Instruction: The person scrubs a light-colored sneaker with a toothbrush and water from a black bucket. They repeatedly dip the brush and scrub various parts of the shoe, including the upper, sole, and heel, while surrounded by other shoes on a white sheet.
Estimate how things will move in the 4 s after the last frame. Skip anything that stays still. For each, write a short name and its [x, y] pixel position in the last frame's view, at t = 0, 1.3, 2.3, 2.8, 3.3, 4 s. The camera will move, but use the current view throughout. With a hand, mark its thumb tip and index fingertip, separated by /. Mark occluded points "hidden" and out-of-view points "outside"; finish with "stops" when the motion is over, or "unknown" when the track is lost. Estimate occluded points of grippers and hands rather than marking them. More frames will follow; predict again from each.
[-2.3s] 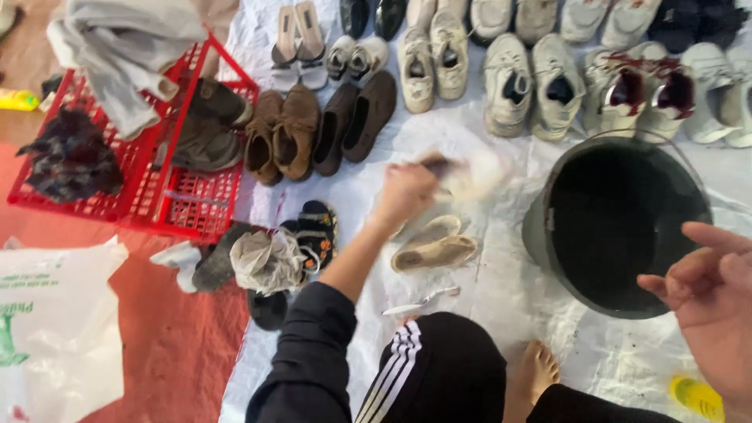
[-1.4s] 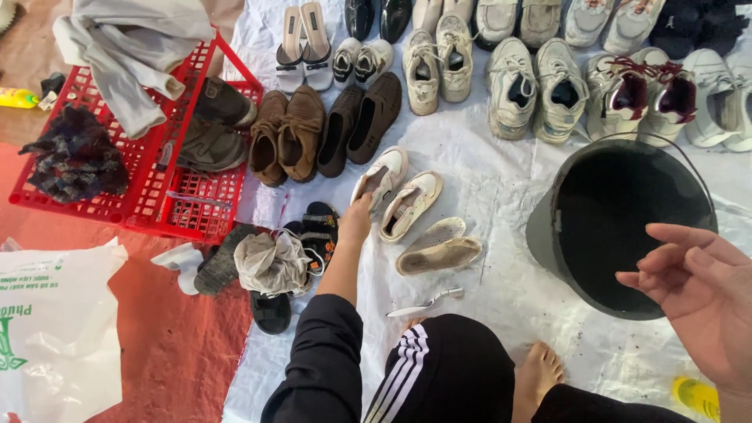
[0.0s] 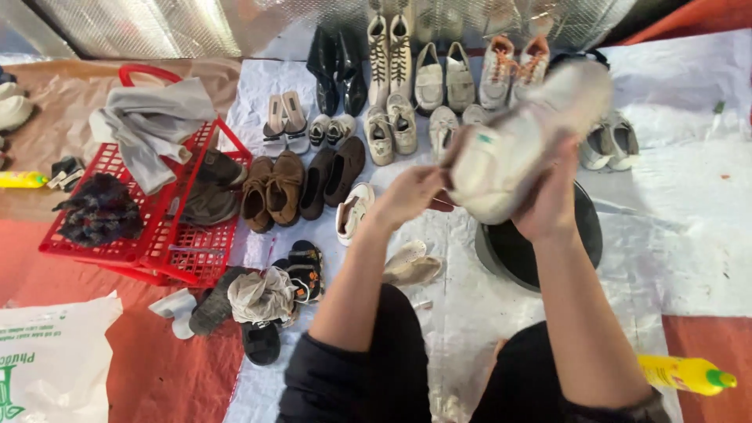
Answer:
white and pale pink sneaker: [523, 143] [584, 149] [594, 150] [594, 150] [592, 173] [538, 209]
left hand: [441, 173]/[452, 183] [496, 192]/[491, 191] [511, 203]/[518, 184] [432, 215]/[431, 197] [322, 418]/[318, 412] [494, 153]/[504, 125]
right hand: [577, 122]/[511, 106] [646, 167]/[606, 111] [649, 168]/[616, 111] [647, 164]/[613, 125] [628, 170]/[524, 180] [551, 176]/[495, 177]

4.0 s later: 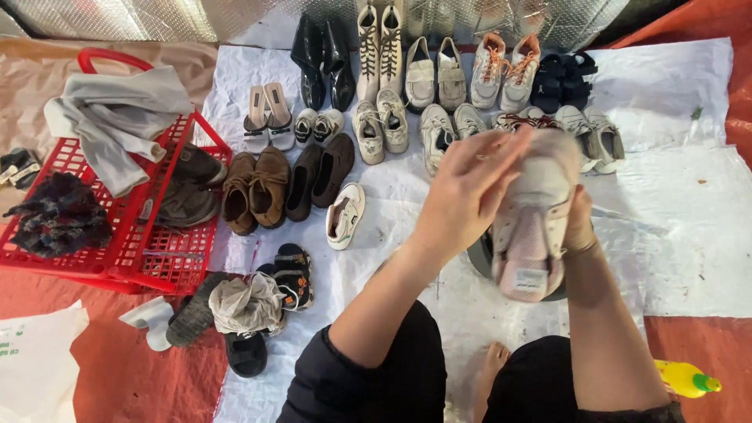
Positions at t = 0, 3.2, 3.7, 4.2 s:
white and pale pink sneaker: [536, 214] [609, 198] [633, 207] [694, 192]
toothbrush: [401, 316] [401, 316] [406, 293] [515, 186]
crumpled beige rag: [247, 305] [219, 324] [252, 309] [252, 309]
left hand: [510, 165]/[526, 137] [260, 321]/[257, 311] [392, 321]/[395, 313] [490, 205]/[490, 205]
right hand: [559, 186]/[498, 183] [589, 158]/[572, 181] [581, 211]/[597, 201] outside

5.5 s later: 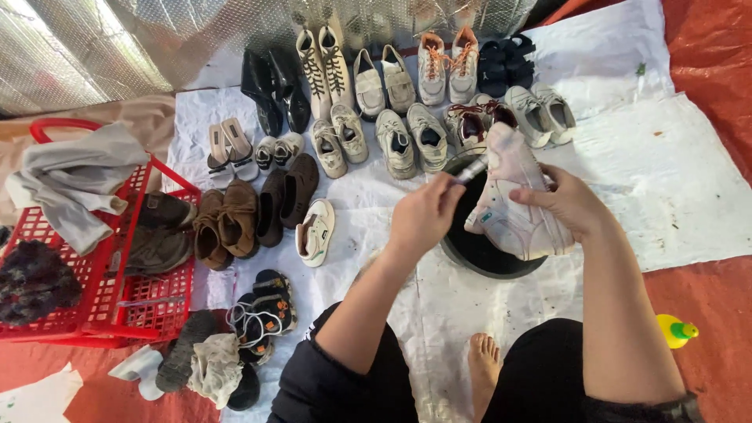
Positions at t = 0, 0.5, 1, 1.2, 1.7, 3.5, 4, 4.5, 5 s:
white and pale pink sneaker: [517, 197] [515, 188] [512, 190] [507, 183] [518, 181] [513, 180] [505, 140] [588, 101] [532, 124]
toothbrush: [463, 177] [467, 175] [476, 174] [482, 157] [476, 168] [456, 146] [433, 133] [478, 165] [487, 252]
left hand: [461, 191]/[454, 189] [459, 192]/[454, 195] [470, 201]/[459, 195] [471, 184]/[457, 187] [468, 193]/[463, 190] [484, 204]/[468, 185] [467, 171]/[454, 171] [458, 192]/[459, 181] [475, 248]/[471, 253]
right hand: [506, 197]/[534, 168] [511, 194]/[530, 163] [500, 192]/[524, 162] [495, 187]/[518, 155] [512, 188]/[532, 157] [503, 175]/[545, 141] [543, 155]/[538, 140] [613, 135]/[612, 114] [568, 144]/[577, 117]

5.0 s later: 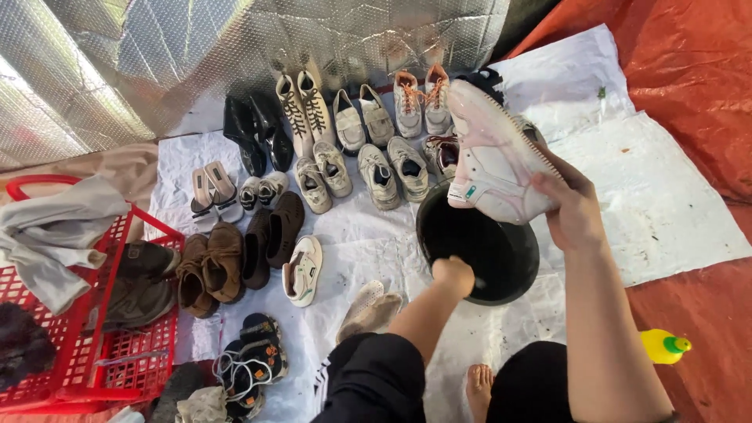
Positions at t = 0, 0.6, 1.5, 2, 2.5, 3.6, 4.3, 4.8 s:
white and pale pink sneaker: [496, 156] [528, 165] [483, 165] [484, 176] [498, 176] [486, 179] [502, 180] [492, 184]
toothbrush: [472, 280] [457, 184] [427, 173] [423, 172] [465, 208] [446, 190] [460, 195] [424, 174]
left hand: [461, 276]/[458, 281] [439, 215]/[440, 209] [434, 203]/[427, 206] [433, 203]/[431, 203] [452, 217]/[445, 215] [446, 213]/[440, 214] [452, 206]/[444, 207] [426, 194]/[423, 198]
right hand: [531, 173]/[536, 148] [550, 169]/[561, 160] [494, 180]/[518, 149] [524, 182]/[527, 162] [533, 179]/[536, 167] [510, 184]/[518, 159] [536, 174]/[535, 162] [530, 183]/[527, 175]

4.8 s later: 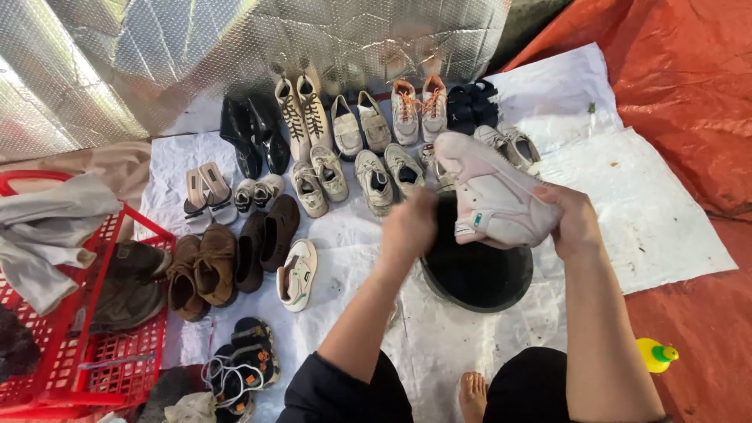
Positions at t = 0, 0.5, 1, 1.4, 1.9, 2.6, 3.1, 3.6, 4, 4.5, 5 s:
white and pale pink sneaker: [496, 194] [476, 198] [492, 211] [498, 221] [500, 208] [507, 192] [499, 191] [491, 191] [478, 184] [490, 184] [476, 186]
toothbrush: [430, 182] [416, 173] [456, 182] [423, 214] [464, 271] [487, 200] [495, 201] [501, 209] [477, 184] [486, 205] [480, 186]
left hand: [432, 202]/[429, 205] [444, 197]/[439, 195] [468, 222]/[462, 206] [427, 227]/[416, 231] [453, 275]/[448, 278] [470, 225]/[478, 239] [481, 231]/[472, 245] [485, 237]/[475, 250] [472, 219]/[463, 230] [478, 238]/[469, 251] [484, 225]/[475, 237]
right hand: [534, 194]/[530, 186] [510, 202]/[512, 162] [507, 226]/[514, 160] [515, 230]/[525, 171] [501, 229]/[527, 166] [497, 202]/[548, 159] [494, 207]/[527, 162] [483, 201]/[523, 154] [473, 215]/[505, 161] [483, 204]/[522, 154] [480, 207]/[514, 154]

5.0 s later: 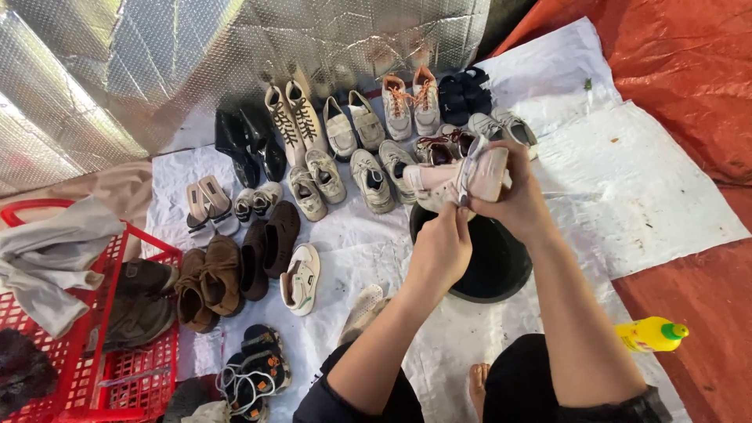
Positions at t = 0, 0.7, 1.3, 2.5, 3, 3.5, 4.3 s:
white and pale pink sneaker: [461, 179] [487, 174] [471, 183] [492, 183] [502, 155] [521, 140] [515, 140]
toothbrush: [464, 179] [489, 206] [477, 189] [481, 197] [481, 209] [456, 179] hidden
left hand: [471, 218]/[465, 231] [479, 239]/[470, 256] [469, 225]/[461, 240] [469, 227]/[459, 237] [478, 224]/[473, 235] [456, 213]/[452, 220] [484, 227]/[473, 228]
right hand: [466, 200]/[497, 143] [490, 191]/[524, 140] [475, 202]/[502, 145] [498, 192]/[535, 142] [516, 173]/[564, 141] [566, 148]/[601, 140] [570, 150]/[586, 160]

